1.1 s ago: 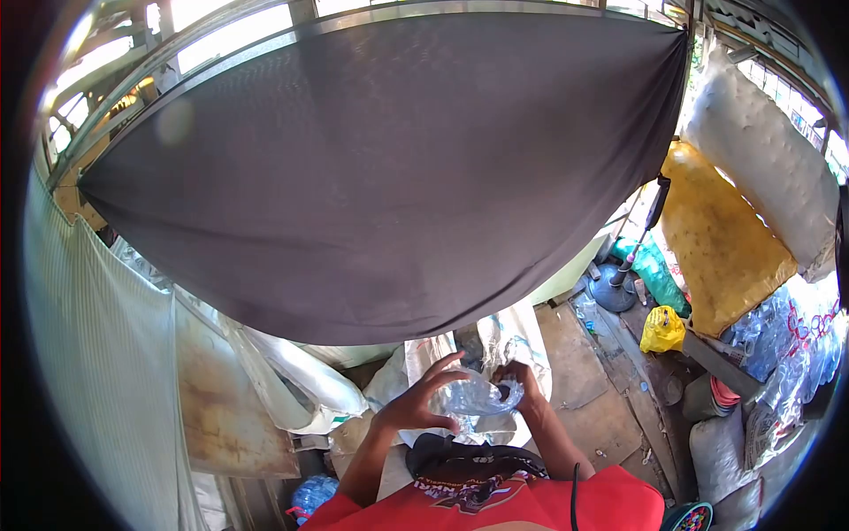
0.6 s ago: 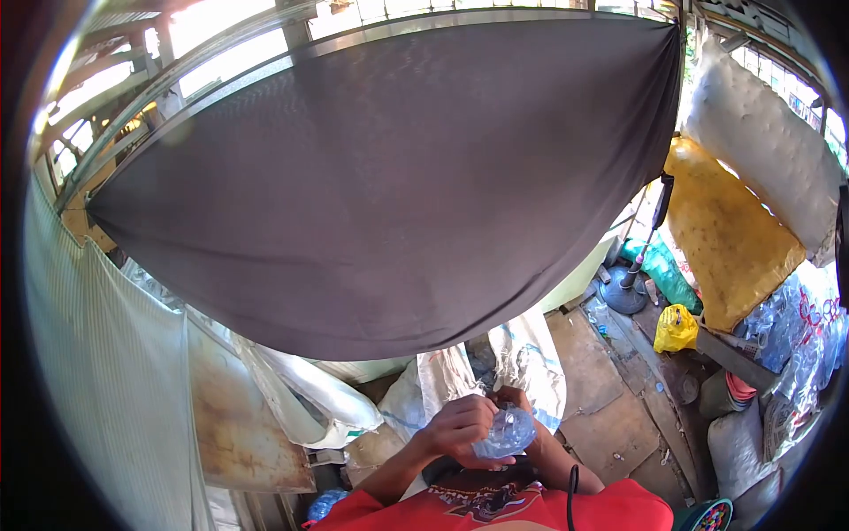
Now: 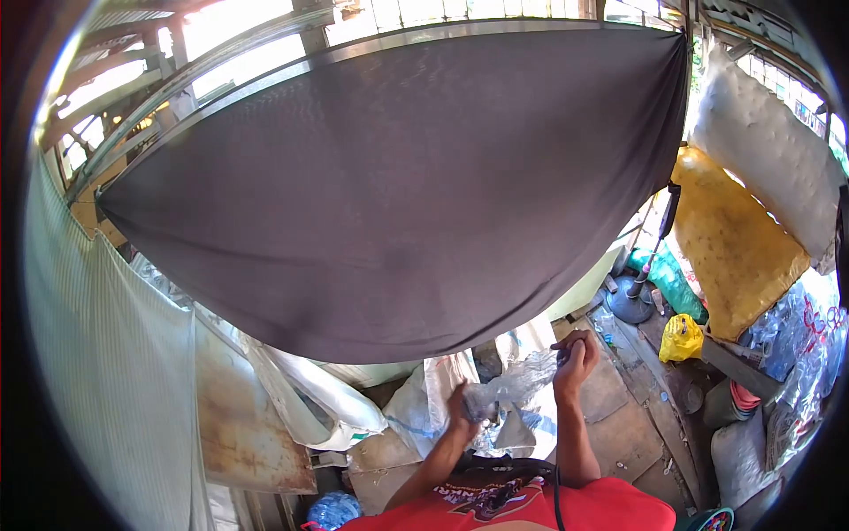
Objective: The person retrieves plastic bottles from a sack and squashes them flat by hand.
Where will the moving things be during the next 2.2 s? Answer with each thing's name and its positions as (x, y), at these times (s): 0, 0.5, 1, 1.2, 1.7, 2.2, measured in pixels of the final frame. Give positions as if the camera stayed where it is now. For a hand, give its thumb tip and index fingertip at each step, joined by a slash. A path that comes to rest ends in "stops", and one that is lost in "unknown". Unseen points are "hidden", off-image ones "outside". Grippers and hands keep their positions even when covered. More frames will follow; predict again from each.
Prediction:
clear plastic bottle: (511, 384) (486, 373) (493, 382) (507, 387) (500, 382) (466, 347)
left hand: (463, 385)/(473, 390) (443, 373)/(453, 362) (456, 359)/(462, 358) (481, 386)/(480, 361) (481, 379)/(479, 367) (443, 328)/(438, 325)
right hand: (575, 341)/(566, 348) (540, 351)/(534, 349) (511, 406)/(522, 379) (529, 415)/(519, 397) (523, 395)/(509, 411) (474, 380)/(501, 353)

